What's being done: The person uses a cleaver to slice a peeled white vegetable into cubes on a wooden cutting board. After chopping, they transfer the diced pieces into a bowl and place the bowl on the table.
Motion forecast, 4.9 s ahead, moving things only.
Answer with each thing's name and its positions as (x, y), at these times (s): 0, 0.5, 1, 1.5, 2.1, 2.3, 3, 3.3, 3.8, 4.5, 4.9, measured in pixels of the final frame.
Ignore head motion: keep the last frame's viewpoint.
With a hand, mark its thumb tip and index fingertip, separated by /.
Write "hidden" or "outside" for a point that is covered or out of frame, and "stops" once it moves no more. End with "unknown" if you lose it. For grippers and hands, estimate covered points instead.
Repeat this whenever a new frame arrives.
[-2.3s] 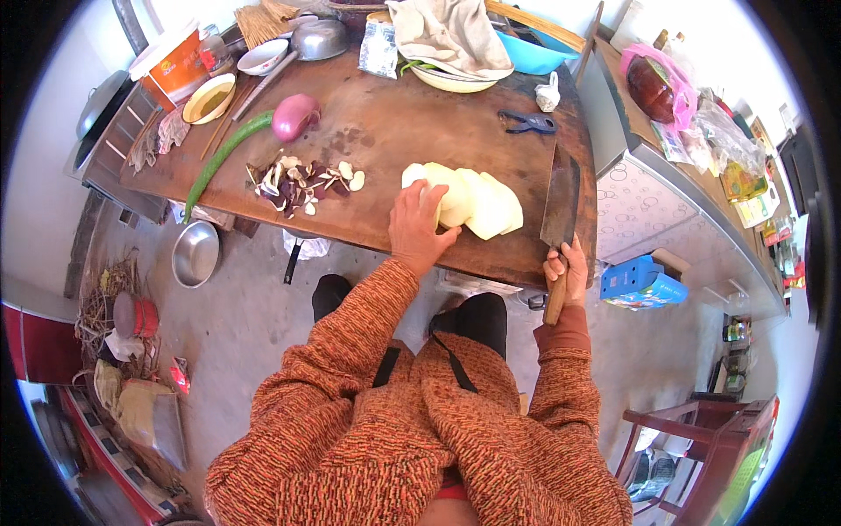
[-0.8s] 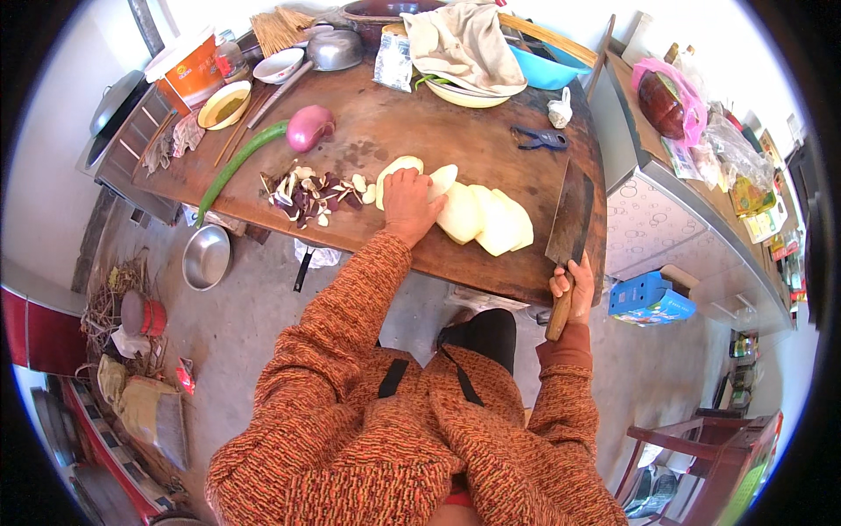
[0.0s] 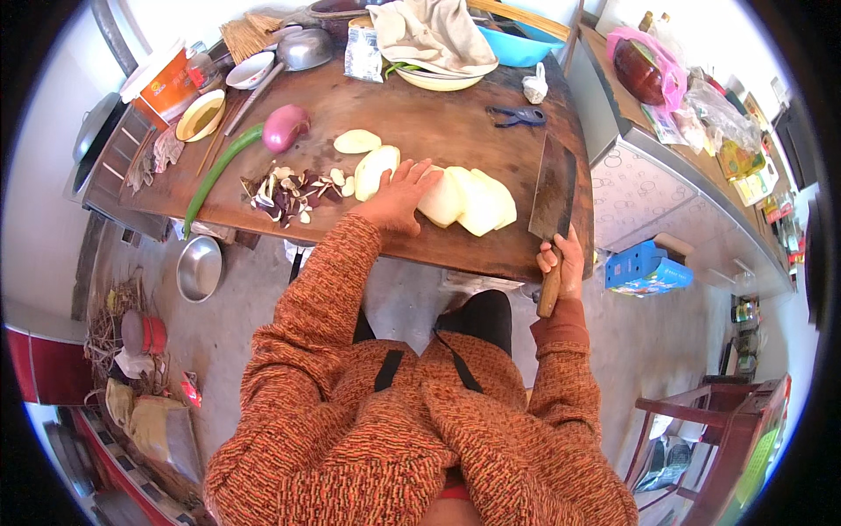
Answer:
cleaver with wooden handle: (552, 197) (551, 198) (552, 197) (550, 196) (553, 197) (553, 196) (555, 199) (552, 198) (553, 198) (550, 198) (508, 187)
stack of large peeled eggplant slices: (460, 199) (459, 200) (479, 212) (436, 219) (429, 209) (429, 209) (429, 209) (429, 209) (435, 214) (472, 218) (472, 216)
oval peeled eggplant slice: (501, 200) (501, 200) (501, 200) (501, 200) (505, 200) (500, 186) (370, 178) hidden hidden hidden hidden
left hand: (411, 223)/(438, 170) (415, 222)/(447, 173) (451, 226)/(490, 186) (424, 236)/(453, 195) (487, 208)/(497, 196) (491, 188)/(489, 181) (371, 162)/(356, 147) (391, 180)/(368, 147) (416, 221)/(435, 169) (456, 230)/(476, 185) (464, 230)/(461, 214)
right hand: (558, 235)/(559, 215) (556, 235)/(559, 213) (556, 234)/(558, 213) (555, 234)/(557, 214) (560, 234)/(563, 216) (560, 233)/(562, 215) (561, 235)/(563, 217) (560, 234)/(560, 217) (558, 235)/(560, 217) (557, 241)/(571, 203) (551, 246)/(547, 183)

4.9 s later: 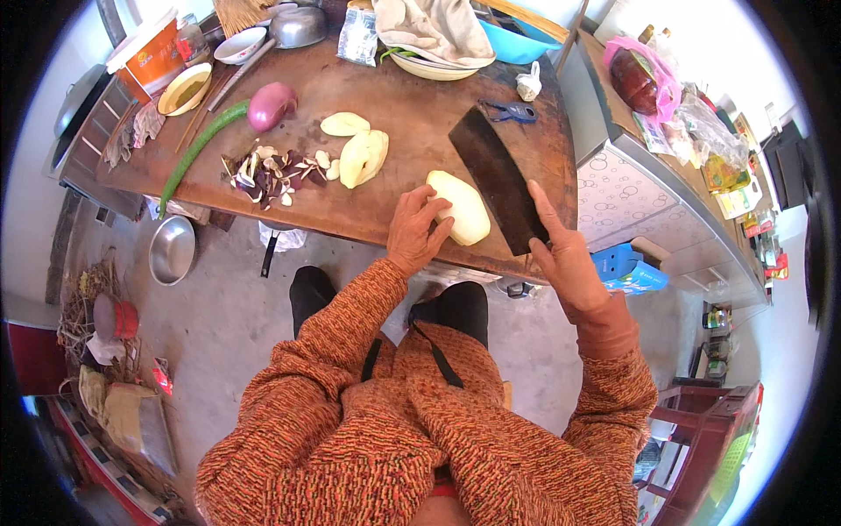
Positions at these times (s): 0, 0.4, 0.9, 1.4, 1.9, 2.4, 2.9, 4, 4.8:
cleaver with wooden handle: (499, 181) (485, 196) (476, 198) (474, 182) (469, 204) (452, 194) (538, 164) (497, 204) (494, 180)
left hand: (449, 222)/(447, 206) (451, 222)/(448, 205) (451, 223)/(446, 206) (453, 222)/(448, 204) (449, 223)/(451, 208) (450, 222)/(450, 207) (436, 230)/(482, 187) (448, 229)/(439, 194) (448, 227)/(437, 192)
right hand: (538, 242)/(540, 181) (529, 250)/(519, 191) (521, 248)/(501, 192) (520, 236)/(507, 179) (518, 258)/(501, 199) (493, 249)/(480, 194) (558, 241)/(584, 179) (538, 256)/(529, 196) (530, 238)/(527, 175)

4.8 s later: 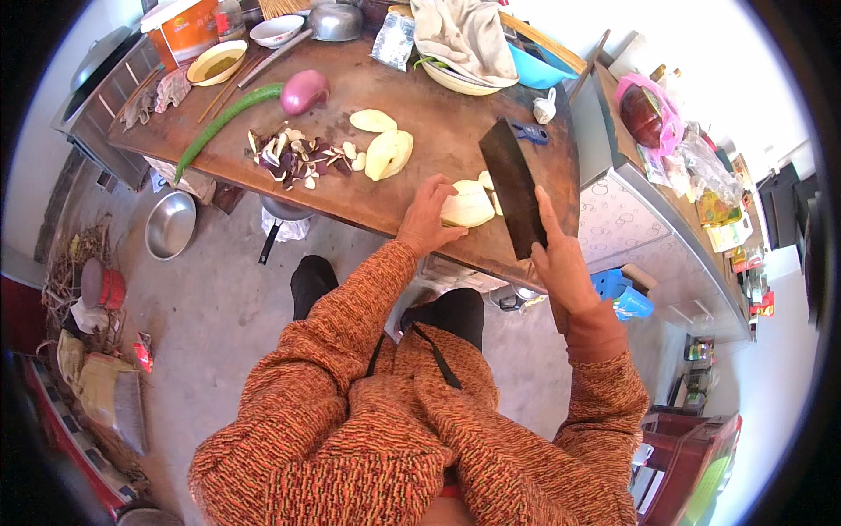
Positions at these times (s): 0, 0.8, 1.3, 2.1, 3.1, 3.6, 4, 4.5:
cleaver with wooden handle: (513, 189) (494, 208) (501, 202) (496, 208) (472, 208) (488, 199) (471, 215) (481, 188)
right hand: (539, 246)/(543, 188) (531, 264)/(528, 206) (535, 264)/(535, 202) (529, 263)/(523, 205) (506, 264)/(497, 210) (525, 261)/(524, 199) (509, 276)/(501, 217) (515, 249)/(516, 189)

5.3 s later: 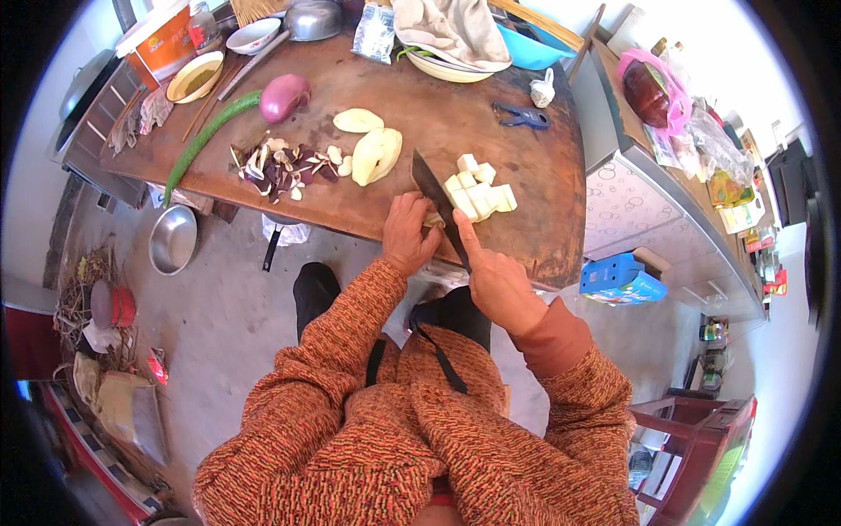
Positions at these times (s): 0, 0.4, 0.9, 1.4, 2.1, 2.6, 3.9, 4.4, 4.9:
cleaver with wooden handle: (439, 205) (441, 193) (537, 176) (500, 195) (475, 237) (459, 233) (505, 184) (498, 209) (445, 189)
stack of large peeled eggplant slices: (476, 192) (489, 192) (473, 187) (458, 190) stops
thick peeled eggplant slice: (376, 155) (376, 155) (376, 155) (376, 155) (380, 151) (385, 150) (396, 175) (412, 215) (407, 213)
left hand: (438, 225)/(432, 206) (434, 229)/(430, 201) (450, 197)/(441, 166) (449, 202)/(442, 176) (393, 172)/(363, 134) (383, 170)/(370, 133) (384, 199)/(385, 157) (389, 222)/(423, 191) (401, 213)/(390, 193)
right hand: (481, 272)/(468, 211) (472, 250)/(468, 192) (542, 230)/(576, 176) (515, 252)/(537, 194) (500, 299)/(518, 236) (483, 283)/(493, 224) (524, 249)/(546, 189) (527, 278)/(539, 219) (495, 249)/(483, 189)

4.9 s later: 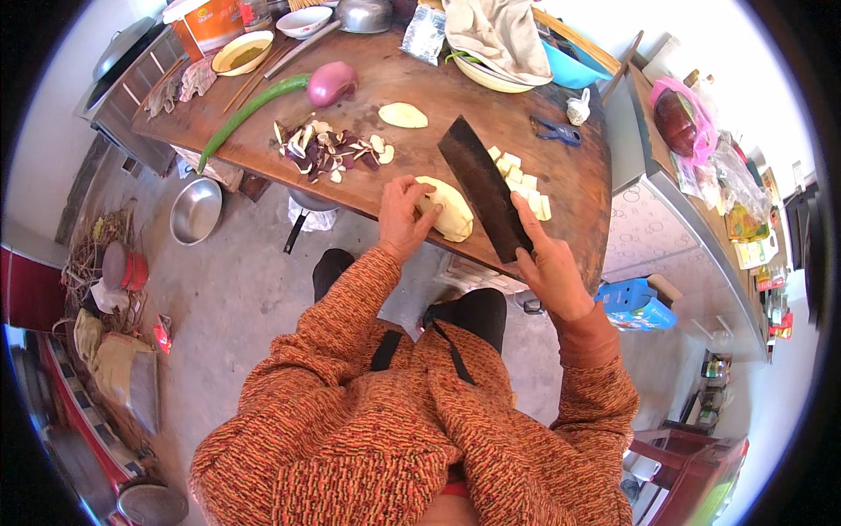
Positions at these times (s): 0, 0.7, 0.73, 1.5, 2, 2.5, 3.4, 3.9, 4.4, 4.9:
cleaver with wooden handle: (485, 189) (467, 195) (466, 197) (464, 188) (454, 208) (459, 191) (504, 201) (482, 204) (489, 178) (463, 201)
thick peeled eggplant slice: (444, 209) (444, 211) (444, 210) (443, 210) (440, 218) (440, 212) (463, 204) (454, 208) (456, 204) (450, 213)
left hand: (437, 209)/(429, 188) (439, 213)/(433, 196) (440, 214)/(434, 196) (441, 213)/(431, 198) (440, 217)/(434, 205) (436, 223)/(433, 205) (460, 227)/(452, 180) (448, 230)/(444, 190) (450, 223)/(444, 186) (444, 227)/(450, 199)
right hand: (525, 252)/(521, 193) (523, 245)/(499, 186) (520, 246)/(496, 189) (519, 249)/(501, 187) (511, 266)/(485, 208) (500, 246)/(494, 188) (533, 262)/(539, 200) (519, 255)/(510, 198) (526, 244)/(522, 178) (498, 266)/(489, 205)

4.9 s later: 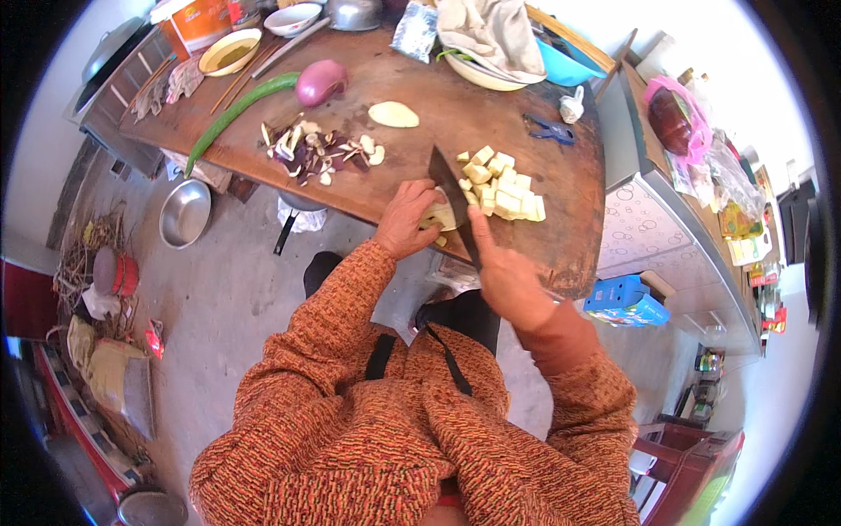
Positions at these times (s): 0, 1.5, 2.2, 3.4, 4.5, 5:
cleaver with wooden handle: (455, 203) (469, 189) (451, 196) (612, 227) (587, 251) (537, 232)
thick peeled eggplant slice: (442, 214) (457, 206) (471, 193) (474, 188) (466, 181) (466, 181)
small peeled eggplant end slice: (393, 114) (393, 114) (393, 114) (393, 114) (411, 121) (425, 207)
left hand: (436, 228)/(441, 200) (455, 217)/(457, 192) (446, 221)/(444, 206) (477, 233)/(471, 178) (411, 134)/(405, 113) (419, 209)/(440, 187)
right hand: (491, 268)/(482, 207) (510, 235)/(495, 182) (494, 255)/(475, 200) (601, 279)/(636, 252) (574, 314)/(608, 279) (544, 299)/(575, 247)

